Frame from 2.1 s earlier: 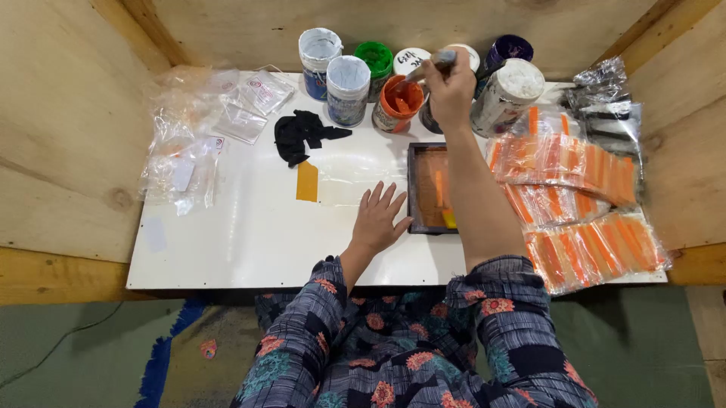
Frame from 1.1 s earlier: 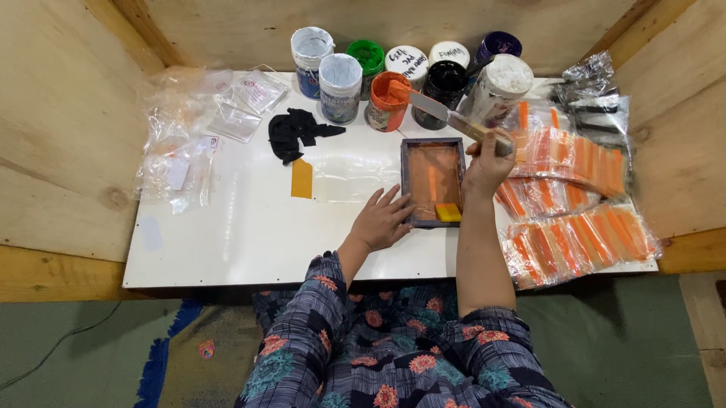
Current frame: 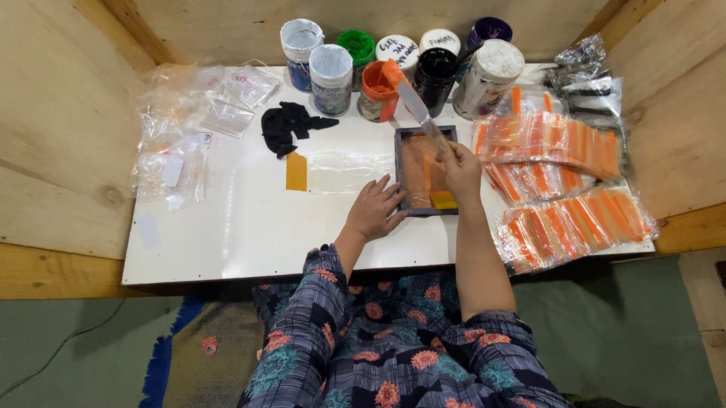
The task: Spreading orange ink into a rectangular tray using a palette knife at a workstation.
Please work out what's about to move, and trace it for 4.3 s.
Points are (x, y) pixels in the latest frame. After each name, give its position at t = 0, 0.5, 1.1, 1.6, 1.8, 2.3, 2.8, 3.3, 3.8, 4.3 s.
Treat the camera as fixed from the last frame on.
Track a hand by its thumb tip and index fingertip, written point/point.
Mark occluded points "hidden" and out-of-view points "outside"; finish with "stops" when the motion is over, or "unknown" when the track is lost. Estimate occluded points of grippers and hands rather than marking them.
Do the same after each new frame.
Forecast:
palette knife with wooden handle: (427, 122) (428, 121) (424, 122) (426, 119) (461, 130) (484, 188) (474, 185) stops
right hand: (441, 147)/(441, 143) (443, 158)/(454, 145) (439, 150)/(439, 148) (439, 151)/(445, 141) (472, 176)/(484, 157) (503, 216)/(510, 198) (498, 209)/(497, 194) stops

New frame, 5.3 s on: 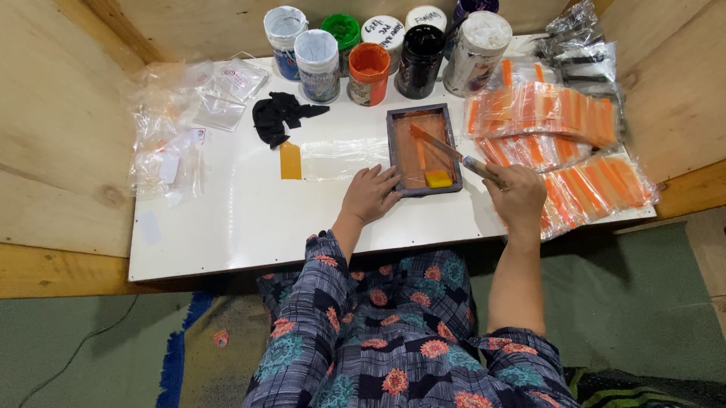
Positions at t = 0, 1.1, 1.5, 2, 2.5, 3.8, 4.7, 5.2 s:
palette knife with wooden handle: (464, 160) (465, 155) (466, 156) (455, 113) (409, 74) (399, 67) stops
left hand: (399, 194)/(401, 176) (399, 194)/(400, 176) (399, 193)/(400, 176) (399, 194)/(400, 176) (400, 193)/(402, 175) (370, 166)/(364, 154) (419, 179)/(398, 139) (411, 185)/(397, 139)
right hand: (485, 183)/(487, 169) (483, 180)/(488, 167) (484, 181)/(492, 167) (475, 151)/(479, 140) (438, 82)/(439, 76) (462, 171)/(463, 168) (436, 180)/(438, 175) (434, 182)/(440, 173)

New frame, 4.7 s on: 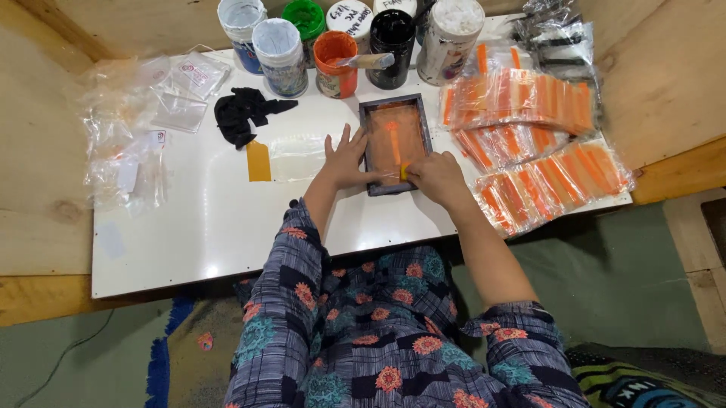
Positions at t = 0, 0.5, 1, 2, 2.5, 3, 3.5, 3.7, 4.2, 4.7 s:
small yellow squeegee: (405, 171) (405, 170) (413, 149) (387, 115) (389, 120) (395, 149) (404, 151) (411, 131) (392, 117) (390, 120)
left hand: (390, 179)/(368, 136) (382, 185)/(366, 137) (378, 192)/(367, 137) stops
right hand: (408, 178)/(410, 173) (406, 179)/(413, 169) (422, 156)/(426, 155) (398, 113)/(392, 117) (399, 118)/(395, 123) (401, 158)/(400, 152) (407, 147)/(408, 143) (413, 128)/(413, 118) (396, 117)/(391, 115) (395, 109)/(396, 116)

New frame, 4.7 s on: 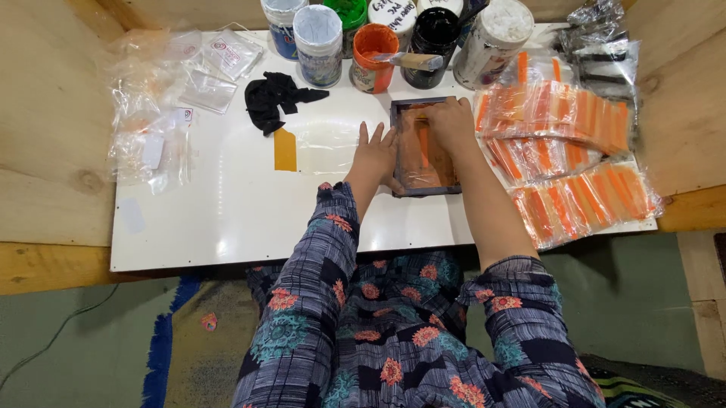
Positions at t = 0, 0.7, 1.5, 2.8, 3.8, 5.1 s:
small yellow squeegee: (422, 122) (426, 179) stops
left hand: (405, 194)/(396, 139) (405, 195)/(397, 138) (405, 195)/(397, 138) (405, 196)/(396, 139) (402, 189)/(399, 166) (400, 159)/(400, 143)
right hand: (430, 112)/(430, 120) (437, 175)/(435, 178) (437, 171)/(435, 176) (443, 178)/(435, 174) stops

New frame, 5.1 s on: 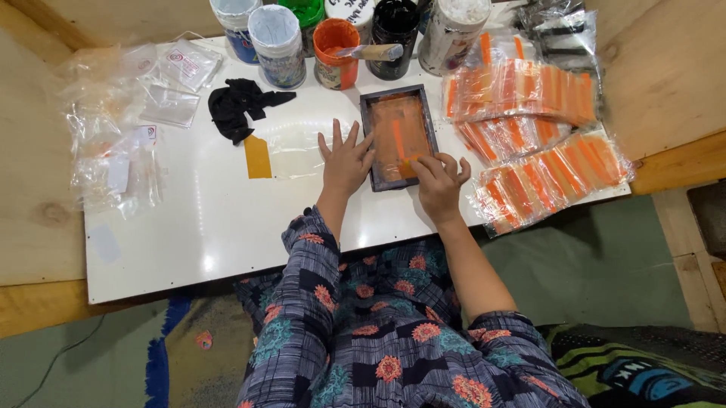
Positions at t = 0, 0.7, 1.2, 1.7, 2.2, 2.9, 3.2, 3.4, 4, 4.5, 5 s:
small yellow squeegee: (408, 169) (405, 169) (412, 152) (391, 111) (392, 118) (397, 162) (396, 110) (386, 109) (393, 139) (396, 160) (391, 108)
right hand: (421, 167)/(412, 164) (417, 166)/(408, 163) (422, 153)/(413, 143) (405, 115)/(395, 122) (396, 112)/(396, 120) (403, 159)/(399, 157) (401, 113)/(401, 110) (392, 104)/(392, 108) (405, 145)/(399, 143) (407, 160)/(400, 161) (400, 103)/(394, 106)

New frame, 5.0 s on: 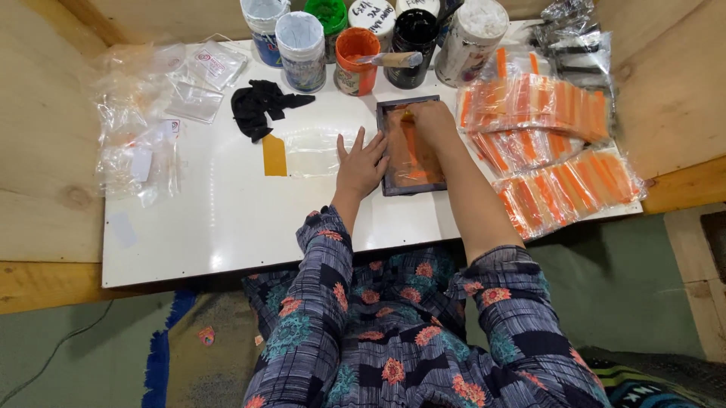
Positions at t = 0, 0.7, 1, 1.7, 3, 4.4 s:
small yellow squeegee: (407, 117) (407, 135) (410, 147) (412, 164) (411, 152) (407, 122)
right hand: (416, 112)/(410, 115) (415, 133)/(411, 134) (417, 152)/(411, 151) (419, 164)/(410, 162) (416, 159)/(409, 153) (410, 119)/(408, 124)

